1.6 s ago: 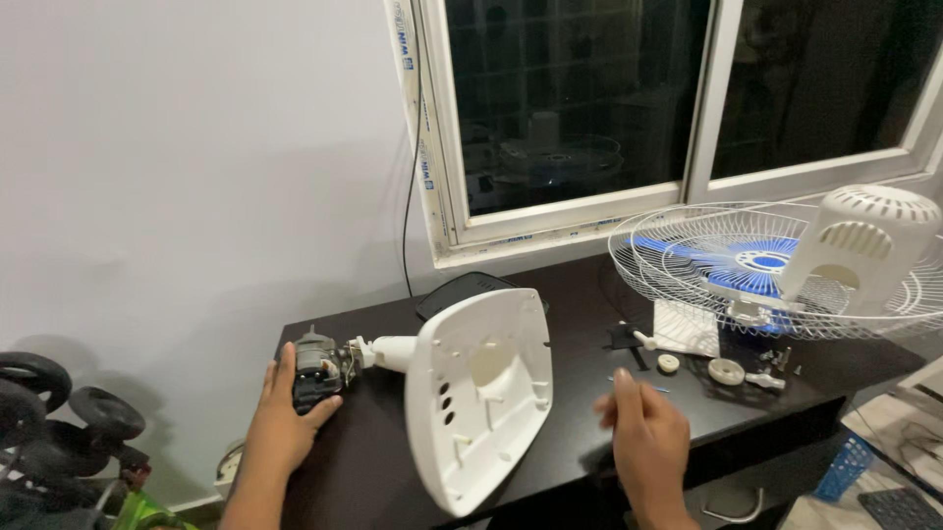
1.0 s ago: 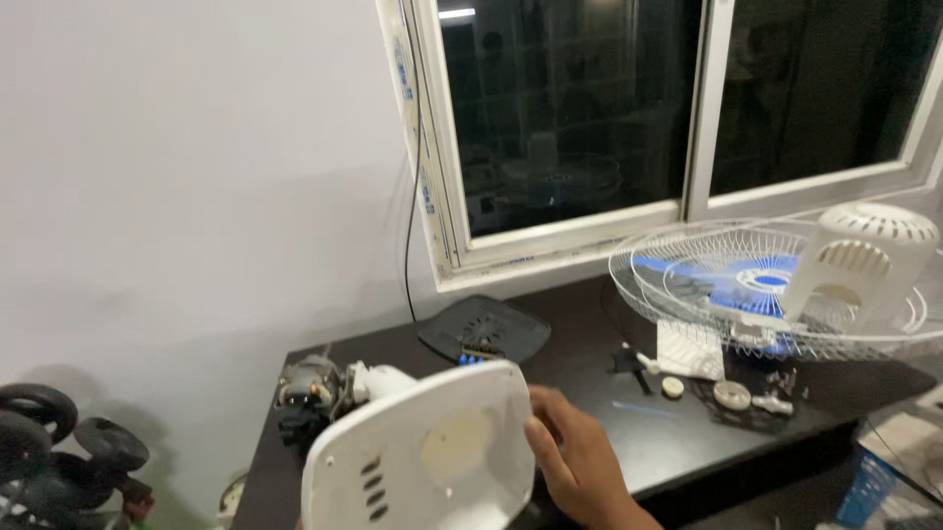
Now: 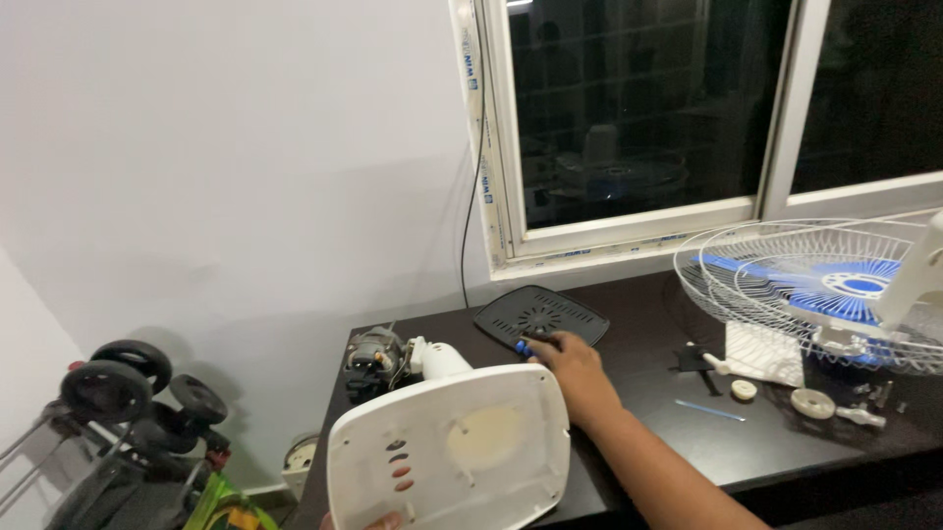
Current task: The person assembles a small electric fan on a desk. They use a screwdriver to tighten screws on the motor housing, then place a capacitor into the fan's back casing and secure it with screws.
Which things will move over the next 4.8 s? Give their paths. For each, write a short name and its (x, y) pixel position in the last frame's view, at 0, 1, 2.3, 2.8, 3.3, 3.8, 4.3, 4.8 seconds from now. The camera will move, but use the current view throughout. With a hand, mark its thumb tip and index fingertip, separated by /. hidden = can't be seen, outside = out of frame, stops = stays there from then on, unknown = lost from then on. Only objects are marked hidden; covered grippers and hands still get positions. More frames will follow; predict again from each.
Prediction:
white fan base with motor: (446, 446) (504, 425) (495, 423) stops
switch block with blue buttons: (536, 343) (634, 366) (608, 439) (598, 485) (581, 484) (572, 482) (573, 480) (577, 487)
left hand: (422, 487)/(412, 431) (463, 459)/(451, 402) (529, 487)/(480, 453) (579, 500)/(556, 453) (577, 502)/(543, 446) (564, 497)/(533, 449) (555, 498)/(543, 454) (563, 513)/(545, 459)
right hand: (533, 364)/(527, 343) (668, 374)/(666, 362) (634, 437)/(602, 392) (617, 498)/(591, 445) (591, 496)/(576, 449) (605, 496)/(568, 449) (599, 497)/(569, 453) (598, 509)/(565, 452)

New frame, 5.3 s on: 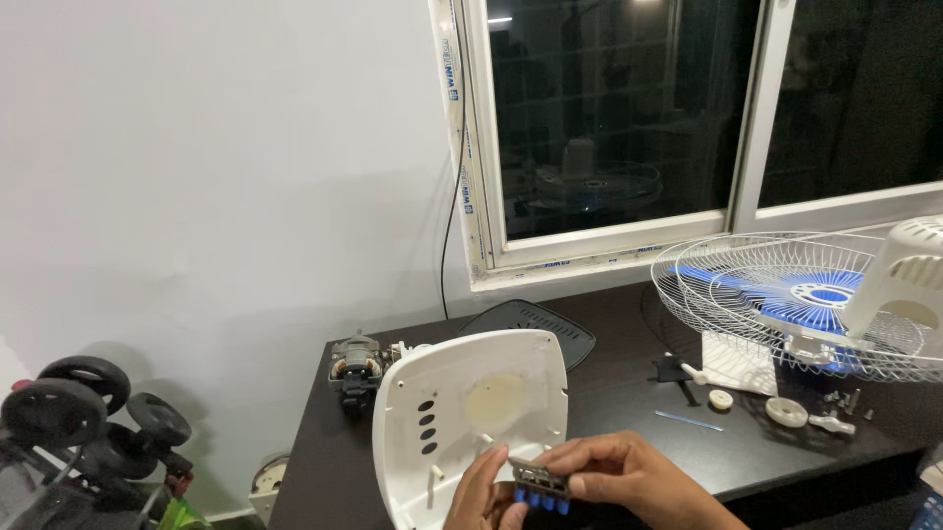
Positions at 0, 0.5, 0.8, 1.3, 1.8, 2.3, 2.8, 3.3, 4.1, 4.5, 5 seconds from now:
white fan base with motor: (469, 421) (469, 421) (469, 421) (465, 404) (469, 399) (475, 403) (478, 403) (477, 404) (485, 400) (471, 400) (467, 407)
switch block with blue buttons: (541, 486) (543, 494) (543, 488) (532, 454) (448, 433) (446, 428) (443, 428) (430, 433) (436, 426) (428, 430) (428, 433)
left hand: (515, 503)/(497, 455) (529, 509)/(508, 457) (466, 486)/(442, 428) (412, 438)/(412, 413) (422, 449)/(425, 430) (430, 448)/(430, 434) (439, 429)/(418, 424) (426, 433)/(409, 426) (435, 407)/(391, 386) (436, 394)/(383, 373) (433, 399)/(395, 391)
right hand: (573, 486)/(553, 478) (564, 522)/(532, 454) (562, 523)/(541, 486) (544, 486)/(539, 452) (450, 468)/(459, 432) (436, 460)/(452, 423) (445, 470)/(454, 427) (463, 478)/(449, 445) (460, 471)/(452, 446) (452, 472)/(446, 445) (449, 476)/(446, 447)

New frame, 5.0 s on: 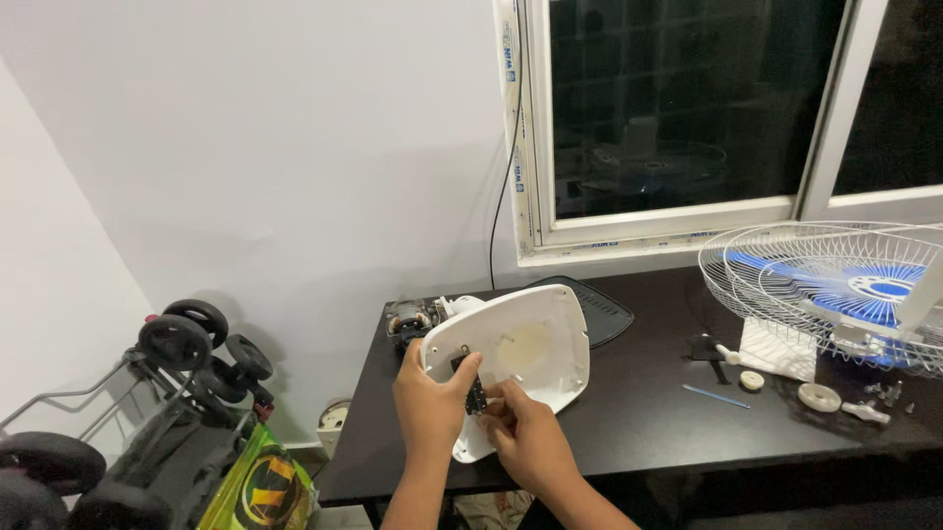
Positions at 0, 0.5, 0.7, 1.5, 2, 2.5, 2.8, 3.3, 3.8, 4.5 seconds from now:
left hand: (476, 354)/(445, 345) (480, 359)/(446, 352) (479, 363)/(448, 352) (479, 372)/(449, 351) (480, 370)/(446, 352) (479, 369)/(444, 348) (478, 370)/(443, 348) (479, 369)/(446, 354) (478, 369)/(445, 351) (485, 372)/(473, 333)
right hand: (486, 421)/(485, 397) (478, 408)/(486, 397) (479, 407)/(487, 402) (488, 415)/(490, 405) (482, 422)/(489, 385) (485, 414)/(487, 393) (484, 412)/(488, 394) (482, 412)/(491, 405) (478, 399)/(490, 406) (484, 401)/(488, 409)

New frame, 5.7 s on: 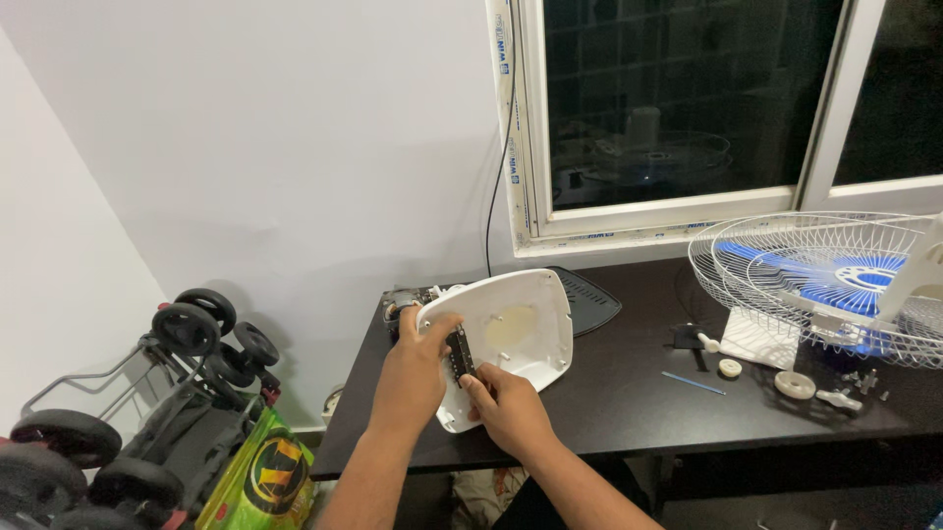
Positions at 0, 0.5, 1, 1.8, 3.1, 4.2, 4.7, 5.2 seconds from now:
left hand: (436, 353)/(456, 319) (435, 353)/(458, 320) (432, 351)/(460, 319) (437, 349)/(460, 320) (462, 349)/(437, 337) (470, 357)/(438, 343) (474, 365)/(435, 358) (473, 374)/(430, 358)
right hand: (464, 380)/(473, 396) (464, 379)/(472, 398) (465, 378)/(471, 394) (467, 374)/(472, 393) (464, 380)/(473, 398) (477, 391)/(478, 393) (493, 379)/(492, 386) (703, 408)/(681, 415)

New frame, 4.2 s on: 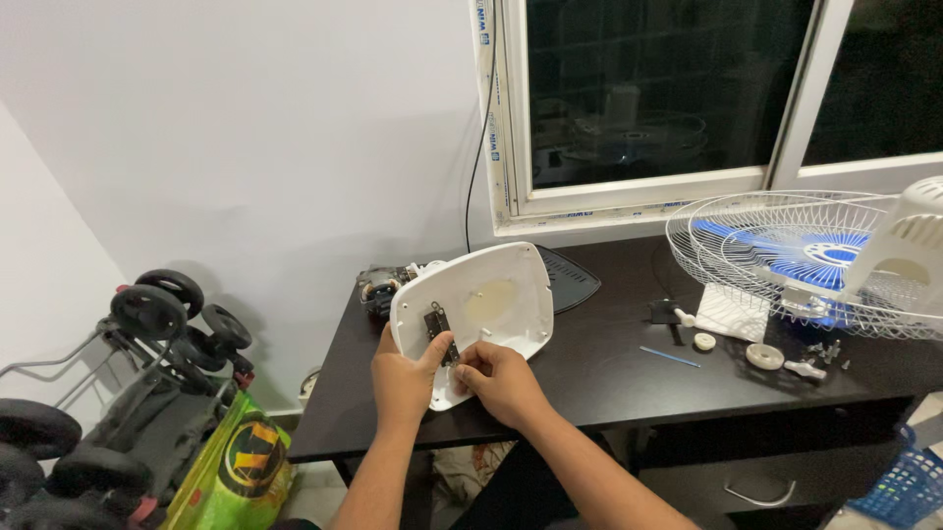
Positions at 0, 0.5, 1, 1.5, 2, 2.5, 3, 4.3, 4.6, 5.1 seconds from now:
white fan base with motor: (470, 317) (471, 316) (464, 321) (454, 326) (449, 327) (458, 325) stops
white plastic knob piece: (804, 370) (804, 370) (804, 370) (804, 370) (804, 370) (815, 365) (769, 363) stops
small metal screw: hidden hidden hidden hidden hidden hidden hidden hidden (809, 359) (788, 385)
left hand: (450, 336)/(418, 322) (455, 343)/(415, 338) (454, 353)/(410, 339) (445, 361)/(422, 328) (437, 363)/(415, 328) (446, 361)/(421, 330) stops
right hand: (458, 370)/(460, 372) (475, 357)/(474, 364) (679, 377)/(658, 385) (875, 358)/(881, 342) (861, 368)/(863, 357) (814, 370)/(832, 367) (777, 374)/(784, 367) (798, 357)/(804, 351) (803, 364)/(806, 364) (781, 386)/(792, 393)

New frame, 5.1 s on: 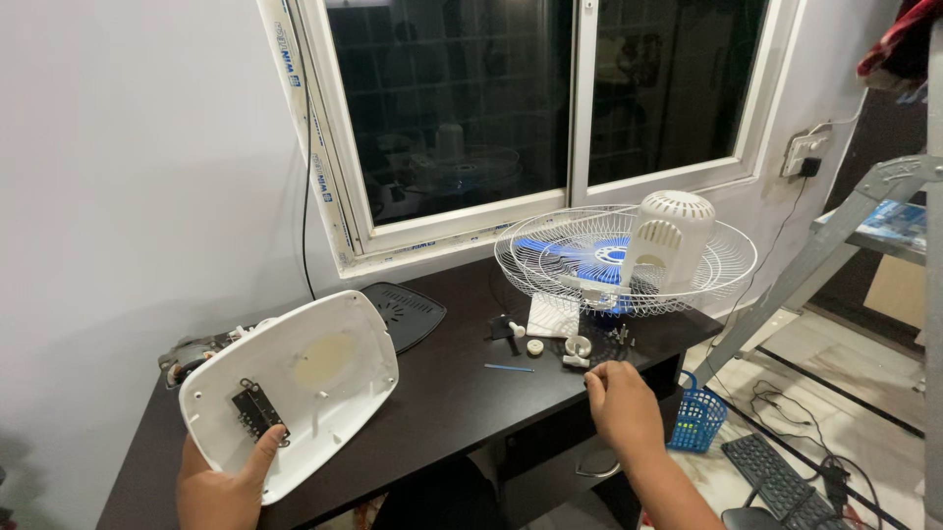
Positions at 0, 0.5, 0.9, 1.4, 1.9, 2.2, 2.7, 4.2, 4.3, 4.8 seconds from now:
small metal screw: (588, 374) (592, 365) (540, 360) (509, 387) (550, 355) (547, 374) (547, 374) (547, 374) (547, 374) hidden
small metal screw: hidden hidden hidden hidden hidden hidden hidden (579, 346) (573, 355) (541, 377)
right hand: (588, 375)/(597, 378) (608, 364)/(597, 367) (564, 374)/(545, 368) (522, 392)/(513, 386) (550, 356)/(555, 349) (599, 335)/(602, 331) (617, 324)/(634, 318) (584, 352)/(585, 341) (575, 358)/(571, 348) (542, 383)/(548, 370)

